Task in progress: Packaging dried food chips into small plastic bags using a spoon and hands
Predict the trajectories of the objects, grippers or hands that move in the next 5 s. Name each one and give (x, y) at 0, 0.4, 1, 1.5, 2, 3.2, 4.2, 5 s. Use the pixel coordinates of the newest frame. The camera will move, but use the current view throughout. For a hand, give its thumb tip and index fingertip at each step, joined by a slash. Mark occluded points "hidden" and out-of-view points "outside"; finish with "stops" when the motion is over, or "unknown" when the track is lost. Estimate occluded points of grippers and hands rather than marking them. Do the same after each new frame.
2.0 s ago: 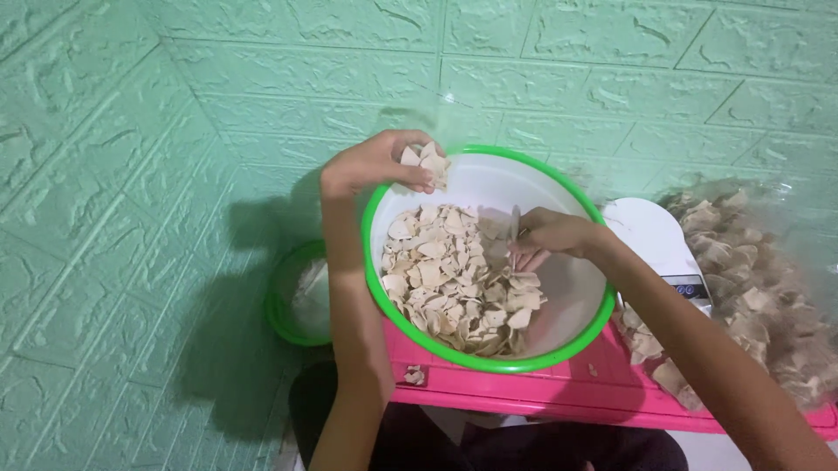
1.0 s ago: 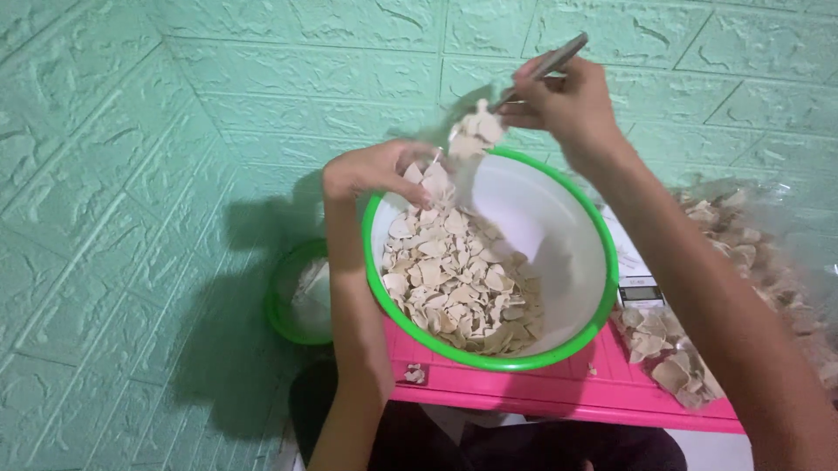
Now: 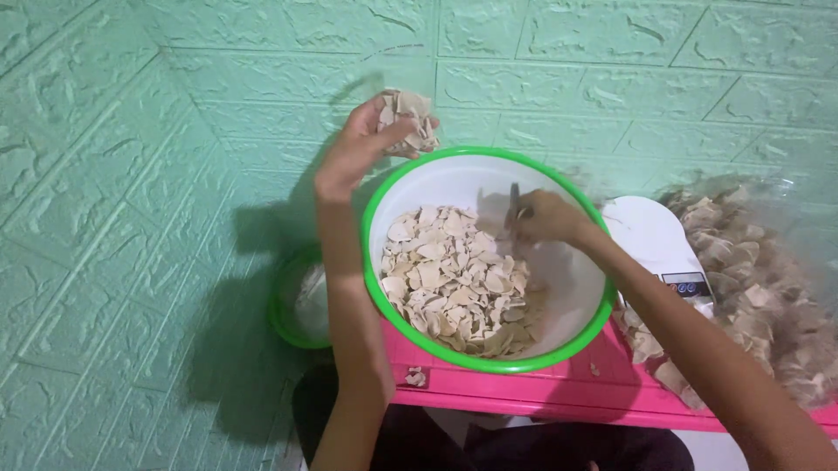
metal spoon: (513, 229) (505, 247) (511, 186) (499, 96) (542, 133) (518, 179) (539, 135) (504, 232)
small clear plastic bag of chips: (407, 118) (414, 131) (422, 157) (429, 174) (419, 136) (429, 175) (419, 130) (410, 128)
left hand: (415, 124)/(412, 105) (425, 153)/(420, 119) (430, 190)/(435, 152) (424, 204)/(441, 170) (427, 168)/(427, 121) (428, 208)/(441, 169) (422, 136)/(419, 117) (421, 153)/(411, 109)
right hand: (511, 228)/(509, 223) (495, 246)/(496, 252) (504, 181)/(507, 188) (498, 91)/(498, 91) (536, 129)/(532, 126) (521, 171)/(519, 174) (544, 129)/(530, 129) (506, 227)/(502, 225)

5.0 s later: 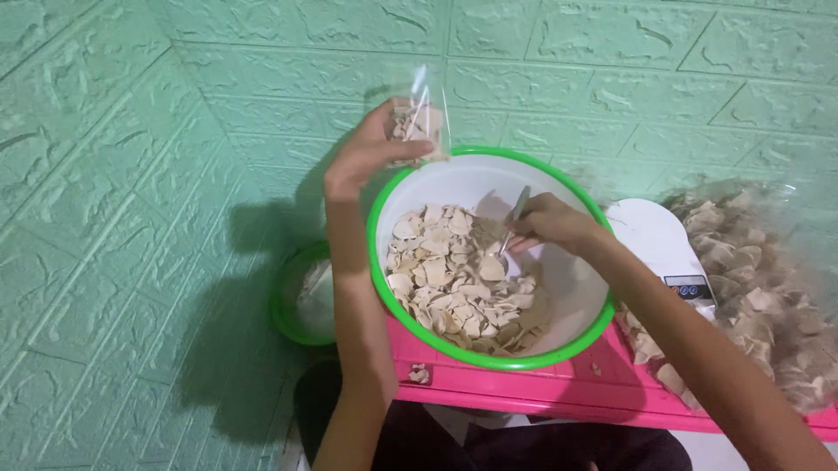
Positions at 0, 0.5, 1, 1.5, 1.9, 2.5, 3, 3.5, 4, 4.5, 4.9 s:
metal spoon: (509, 233) (530, 131) (530, 69) (528, 200) (506, 242) (532, 159) (533, 122) (536, 216) (518, 263) stops
small clear plastic bag of chips: (419, 127) (437, 169) (432, 148) (427, 130) (421, 128) (437, 173) (440, 180) (420, 134) (435, 137) (458, 175) (497, 217)
left hand: (430, 152)/(421, 109) (443, 198)/(461, 155) (438, 159)/(446, 128) (436, 160)/(432, 115) (430, 161)/(425, 115) (437, 192)/(449, 158) (440, 193)/(456, 172) (435, 162)/(427, 117) (442, 174)/(443, 116) (462, 203)/(462, 163) (486, 236)/(500, 199)
right hand: (511, 228)/(507, 226) (528, 121)/(531, 121) (535, 60)/(539, 61) (525, 193)/(528, 194) (500, 244)/(496, 243) (536, 151)/(532, 151) (544, 108)/(543, 114) (536, 202)/(538, 195) (523, 225)/(542, 201) (464, 207)/(474, 169) (486, 240)/(489, 213)

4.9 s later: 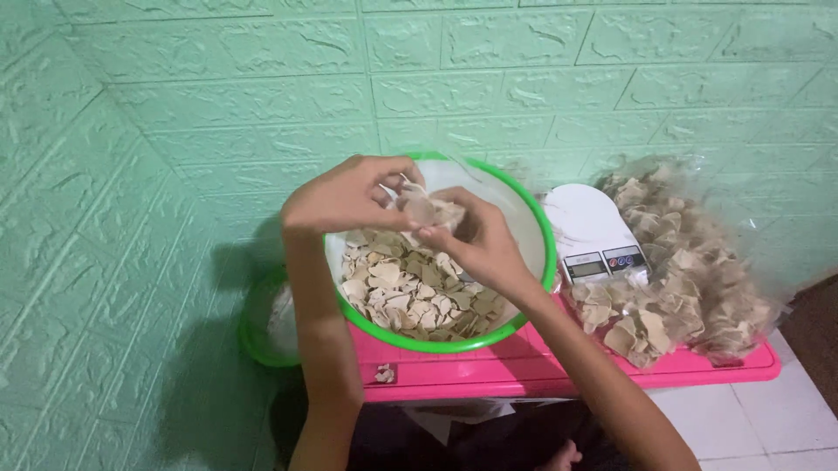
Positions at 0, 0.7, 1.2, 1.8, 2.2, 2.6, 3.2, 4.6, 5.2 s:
small clear plastic bag of chips: (429, 209) (494, 208) (618, 200) (582, 216) (585, 213) (585, 215) (585, 217) (572, 285) (568, 286)
left hand: (416, 226)/(427, 192) (424, 221)/(436, 187) (343, 203)/(360, 171) (334, 204)/(354, 175) (324, 206)/(344, 173) (325, 208)/(345, 175) (324, 208)/(344, 177) (333, 213)/(354, 184) (335, 216)/(354, 185)
right hand: (419, 231)/(421, 206) (490, 224)/(494, 209) (596, 214)/(605, 198) (591, 210)/(612, 193) (603, 203)/(628, 193) (603, 204)/(631, 204) (606, 205)/(617, 222) (577, 283)/(582, 278) (562, 294)/(576, 271)

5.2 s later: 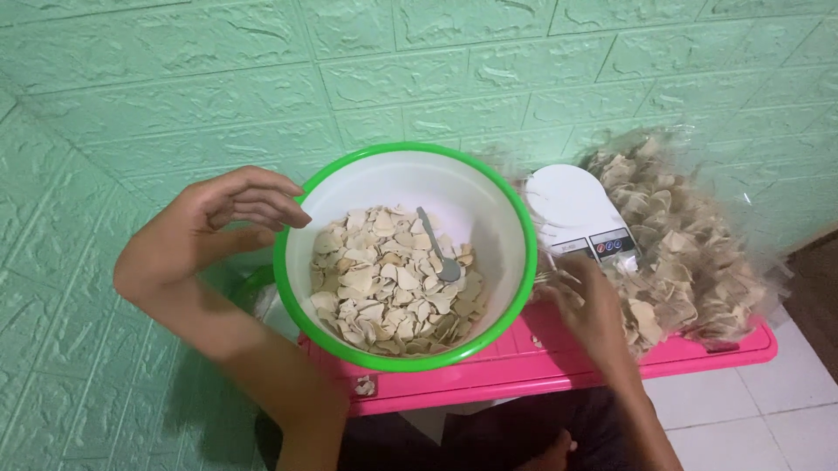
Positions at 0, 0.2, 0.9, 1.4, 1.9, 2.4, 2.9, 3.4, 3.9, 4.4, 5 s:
left hand: (277, 236)/(298, 198) (276, 232)/(296, 195) (271, 234)/(294, 197) (271, 228)/(294, 192) (266, 235)/(290, 197) (237, 252)/(269, 205) (248, 251)/(279, 206) (242, 247)/(275, 201) (220, 237)/(231, 221) (312, 336)/(289, 312) (288, 339)/(285, 333)
right hand: (546, 288)/(560, 263) (548, 290)/(567, 262) (535, 365)/(520, 337) (545, 366)/(522, 340) (532, 337)/(521, 327) (426, 385)/(415, 370) (385, 396)/(359, 377) (407, 430)/(382, 420) (407, 332)/(410, 321) (428, 328)/(419, 318) (429, 327)/(418, 321)

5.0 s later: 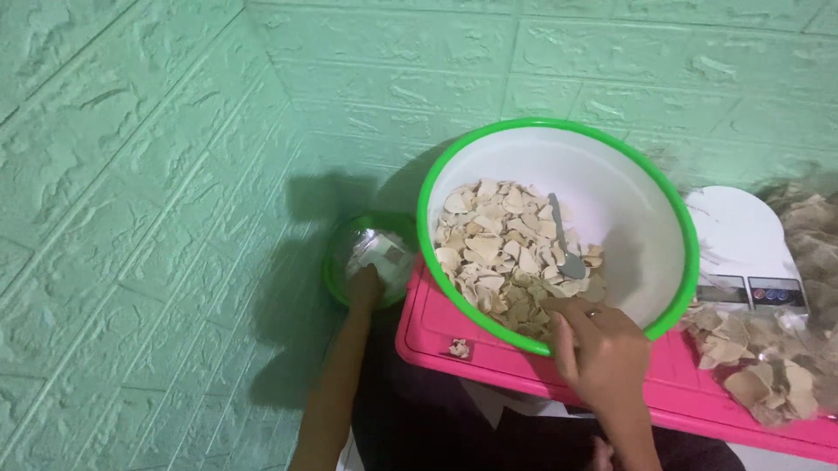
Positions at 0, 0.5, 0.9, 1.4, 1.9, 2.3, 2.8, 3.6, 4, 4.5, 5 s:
empty clear plastic bag: (377, 258) (373, 256) (374, 247) (414, 142) (568, 146) (556, 142) (554, 146) (561, 156) (556, 162) (548, 154) (552, 150)
left hand: (376, 283)/(374, 276) (381, 288)/(377, 284) (385, 259)/(379, 267) (436, 142)/(410, 130) (550, 147)/(557, 136) (528, 123)/(527, 122) (530, 140)/(537, 130) (540, 161)/(552, 140) (537, 147)/(536, 153) (536, 134)/(534, 144) (541, 135)/(537, 137)
right hand: (560, 315)/(547, 305) (556, 316)/(549, 312) (555, 317)/(558, 322) (577, 267)/(568, 256) (584, 165)/(590, 94) (592, 140)/(598, 147) (574, 153)/(585, 160) (577, 150)/(582, 150) (580, 146)/(573, 157) (588, 151)/(569, 149) (567, 154)/(568, 159)

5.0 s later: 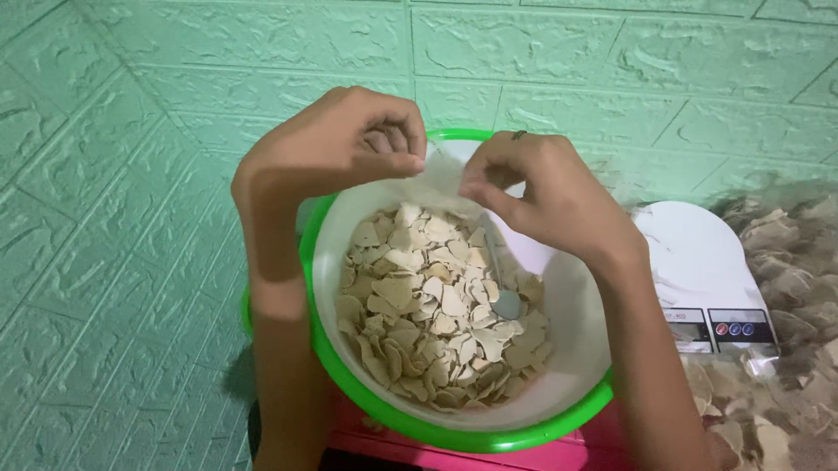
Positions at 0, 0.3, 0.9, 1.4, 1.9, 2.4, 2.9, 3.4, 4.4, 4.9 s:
empty clear plastic bag: (441, 183) (439, 193) (441, 182) (440, 180) (441, 187) (437, 182) (451, 204) (446, 201) (429, 144) (422, 134)
left hand: (419, 166)/(416, 169) (434, 172)/(427, 169) (428, 192)/(415, 180) (430, 191)/(414, 171) (444, 171)/(449, 164) (424, 179)/(481, 178) (461, 220)/(506, 182) (437, 266)/(505, 171) (407, 214)/(454, 127) (410, 211)/(445, 116)
right hand: (461, 187)/(466, 193) (471, 196)/(453, 183) (451, 201)/(470, 159) (451, 200)/(451, 163) (455, 188)/(458, 183) (452, 193)/(437, 177) (425, 264)/(400, 219) (465, 232)/(383, 218) (510, 194)/(505, 191) (484, 252)/(497, 252)

